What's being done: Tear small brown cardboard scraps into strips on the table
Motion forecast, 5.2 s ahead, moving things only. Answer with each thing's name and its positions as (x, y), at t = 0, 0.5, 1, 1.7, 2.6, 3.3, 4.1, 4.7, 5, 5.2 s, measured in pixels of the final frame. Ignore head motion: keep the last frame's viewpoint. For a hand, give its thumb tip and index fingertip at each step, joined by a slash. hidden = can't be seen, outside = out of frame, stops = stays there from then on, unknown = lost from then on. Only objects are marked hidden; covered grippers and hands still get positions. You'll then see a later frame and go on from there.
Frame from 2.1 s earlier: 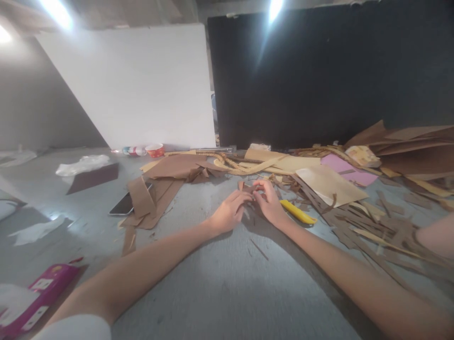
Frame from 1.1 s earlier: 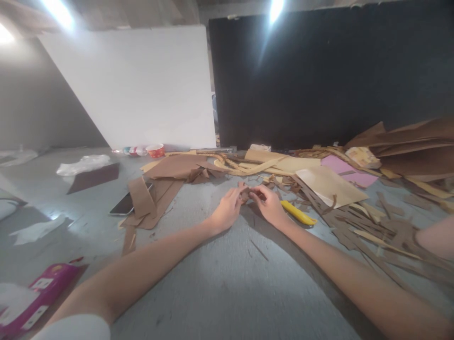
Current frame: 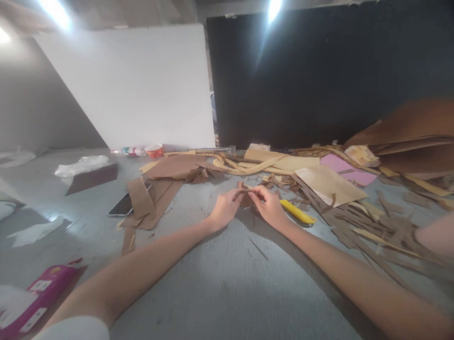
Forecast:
left hand: (242, 195)/(246, 192) (244, 198)/(246, 200) (244, 196)/(243, 202) (231, 182)/(220, 173) (242, 189)/(238, 199) (245, 196)/(245, 204) (250, 199)/(250, 203) (248, 195)/(247, 208) (250, 199)/(250, 206) (250, 198)/(250, 205)
right hand: (249, 193)/(250, 196) (247, 194)/(256, 203) (251, 196)/(255, 204) (252, 190)/(250, 196) (244, 202)/(240, 201) (248, 193)/(247, 196) (248, 194)/(248, 193) (248, 194)/(249, 197) stops

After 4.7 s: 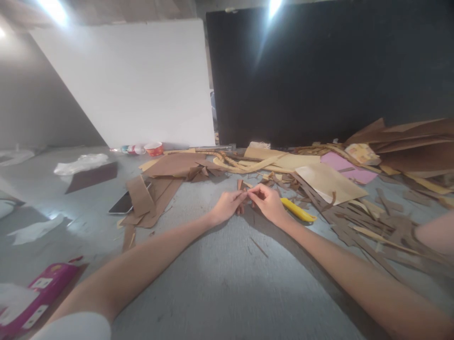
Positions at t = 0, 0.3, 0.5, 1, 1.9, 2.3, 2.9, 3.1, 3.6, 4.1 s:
small brown cardboard strip: (245, 193) (245, 192) (246, 192) (247, 192) (249, 192) (260, 183) (250, 195) stops
left hand: (248, 193)/(247, 206) (250, 198)/(250, 205) (250, 197)/(250, 204) (248, 192)/(244, 202) (245, 196)/(244, 202) (247, 200)/(250, 203) (238, 200)/(247, 192) (240, 203)/(250, 197) (241, 204)/(247, 206) (238, 210)/(245, 207)
right hand: (248, 192)/(249, 196) (249, 192)/(251, 195) (249, 192)/(250, 195) (246, 193)/(250, 203) (245, 196)/(249, 205) (260, 183)/(257, 194) (249, 194)/(254, 202) (248, 198)/(251, 200) stops

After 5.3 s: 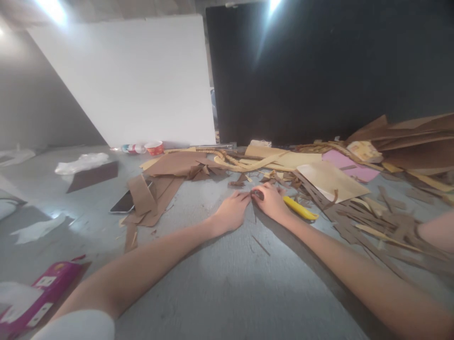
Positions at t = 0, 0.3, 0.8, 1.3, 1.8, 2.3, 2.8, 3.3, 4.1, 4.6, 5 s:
right hand: (254, 195)/(252, 192) (254, 195)/(251, 193) (253, 197)/(254, 196) (254, 195)/(251, 196) (254, 196)/(252, 197) (259, 197)/(248, 197) (257, 198)/(247, 198) (257, 198)/(249, 203) (260, 196)/(253, 201) (255, 195)/(255, 196) (254, 194)/(257, 196)

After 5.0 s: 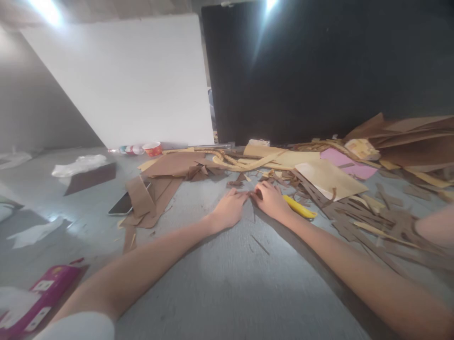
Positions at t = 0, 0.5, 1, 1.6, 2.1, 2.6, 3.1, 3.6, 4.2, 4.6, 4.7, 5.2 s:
right hand: (253, 193)/(256, 195) (254, 193)/(254, 194) (255, 192)/(256, 196) (256, 191)/(257, 195) (259, 189)/(261, 203) (259, 191)/(261, 203) (259, 190)/(262, 201) (257, 189)/(259, 200) (257, 191)/(257, 195) stops

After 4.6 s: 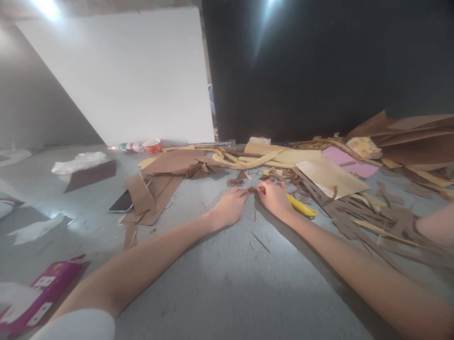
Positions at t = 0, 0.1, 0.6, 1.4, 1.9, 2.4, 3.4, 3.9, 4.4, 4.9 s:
right hand: (260, 189)/(258, 192) (259, 188)/(257, 191) (258, 190)/(256, 193) (255, 192)/(251, 193) (257, 196)/(251, 199) (258, 194)/(258, 201) (254, 192)/(256, 192) (256, 191)/(255, 193) (257, 192)/(255, 194) (251, 193)/(251, 192)

